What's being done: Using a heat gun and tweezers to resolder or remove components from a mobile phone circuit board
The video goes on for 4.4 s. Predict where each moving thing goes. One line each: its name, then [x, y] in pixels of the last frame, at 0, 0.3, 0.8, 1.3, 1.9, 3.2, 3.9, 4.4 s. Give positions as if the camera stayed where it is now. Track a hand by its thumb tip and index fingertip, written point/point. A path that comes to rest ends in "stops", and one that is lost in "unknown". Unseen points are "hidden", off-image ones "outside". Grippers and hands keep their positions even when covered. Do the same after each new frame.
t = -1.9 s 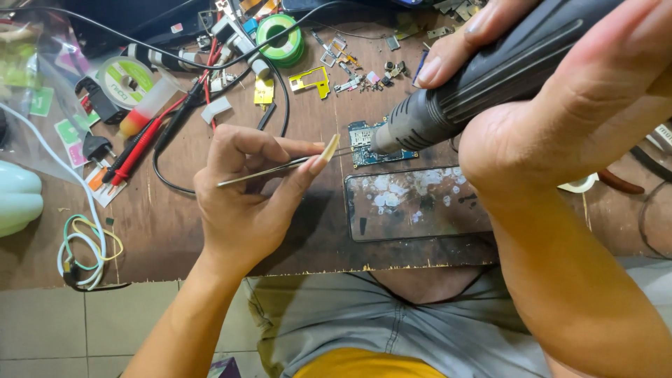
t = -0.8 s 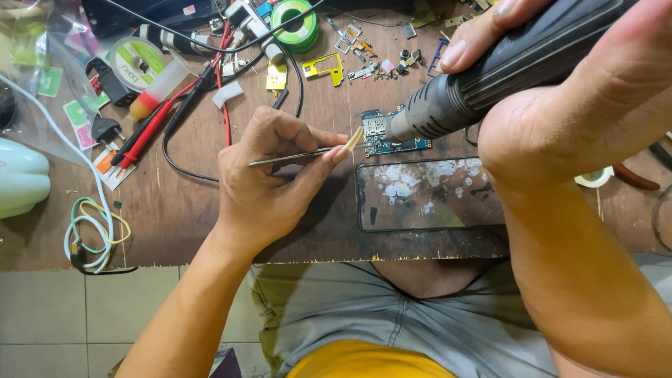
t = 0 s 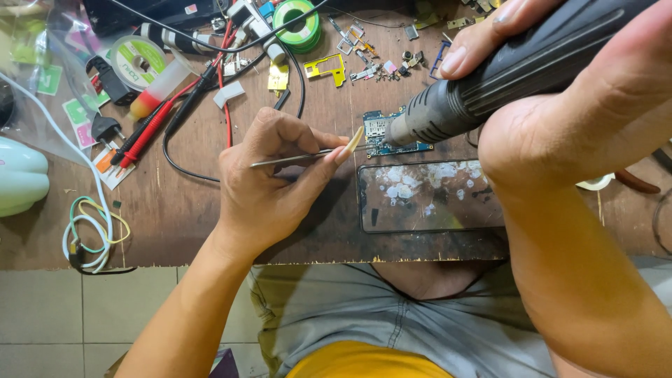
black and grey heat gun: [506, 73] [508, 73] [486, 90] [485, 99] [485, 88] [507, 79] [494, 81] [513, 71]
metal tweezers: [313, 155] [303, 153] [307, 155] [299, 157] [306, 156] stops
left hand: [343, 150]/[312, 151] [333, 147]/[297, 150] [330, 150]/[301, 152] [320, 150]/[293, 155] [331, 150]/[301, 154] [340, 149]/[305, 152] stops
right hand: [666, 12]/[524, 42] [630, 36]/[521, 38] [567, 78]/[539, 28] [584, 94]/[550, 32] [584, 47]/[529, 35] outside/[538, 48] [621, 36]/[521, 41] [662, 3]/[527, 38]

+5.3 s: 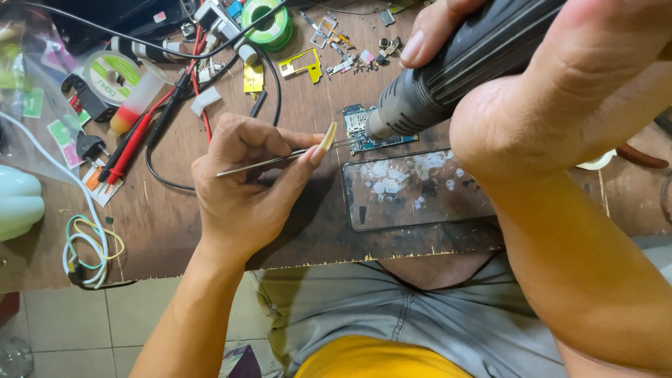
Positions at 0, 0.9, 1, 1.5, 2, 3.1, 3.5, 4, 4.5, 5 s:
black and grey heat gun: [472, 58] [472, 56] [471, 56] [474, 54] [474, 53] [470, 57] [468, 59] [458, 77] stops
right hand: [431, 68]/[423, 57] outside/[468, 38] outside/[483, 26] outside/[489, 15] outside/[492, 13] outside/[484, 20] outside/[484, 12] [540, 23]/[490, 11] [554, 28]/[500, 3] [550, 30]/outside

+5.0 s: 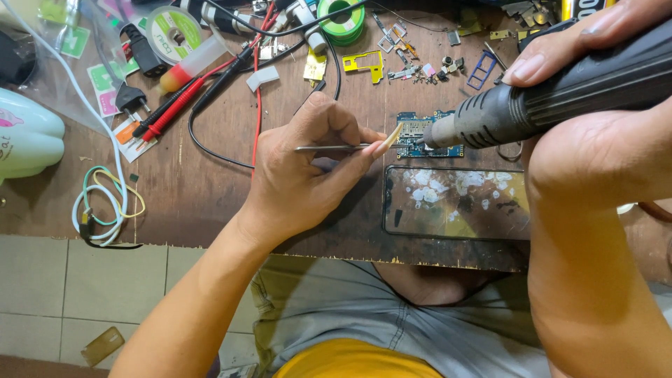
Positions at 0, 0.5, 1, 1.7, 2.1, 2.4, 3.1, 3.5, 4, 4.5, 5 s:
right hand: [670, 77]/[598, 42] [670, 78]/[598, 43] [670, 80]/[598, 41] [665, 82]/[598, 41] [657, 85]/[599, 40] [661, 82]/[600, 40] [657, 81]/[599, 40] [649, 85]/[598, 40] [659, 85]/[602, 41] stops

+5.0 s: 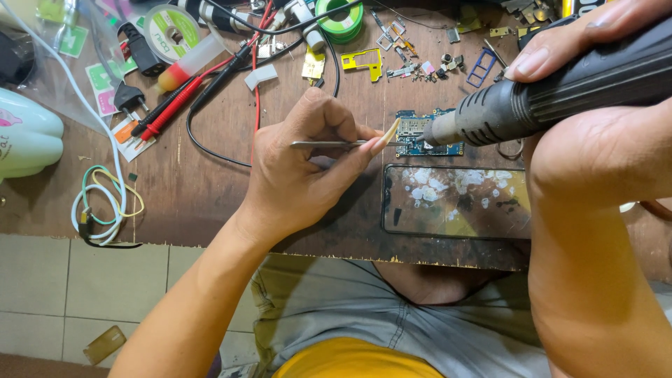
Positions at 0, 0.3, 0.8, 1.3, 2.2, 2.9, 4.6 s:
metal tweezers: [352, 143] [351, 143] [347, 141] [349, 142] [350, 141] [353, 143] [329, 119]
left hand: [381, 141]/[346, 144] [381, 142]/[346, 144] [376, 137]/[344, 140] [377, 138]/[345, 142] [379, 138]/[347, 142] [381, 141]/[350, 142] [356, 121]/[323, 113]

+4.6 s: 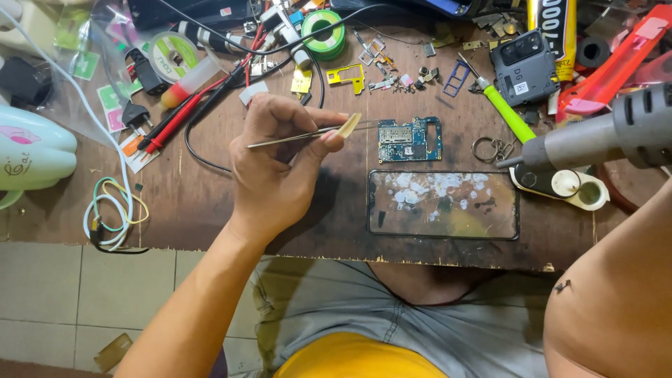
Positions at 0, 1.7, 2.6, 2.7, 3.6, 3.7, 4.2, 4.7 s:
metal tweezers: [313, 134] [325, 146] [330, 148] stops
left hand: [337, 135]/[306, 130] [345, 148]/[326, 143] [349, 148]/[328, 141] stops

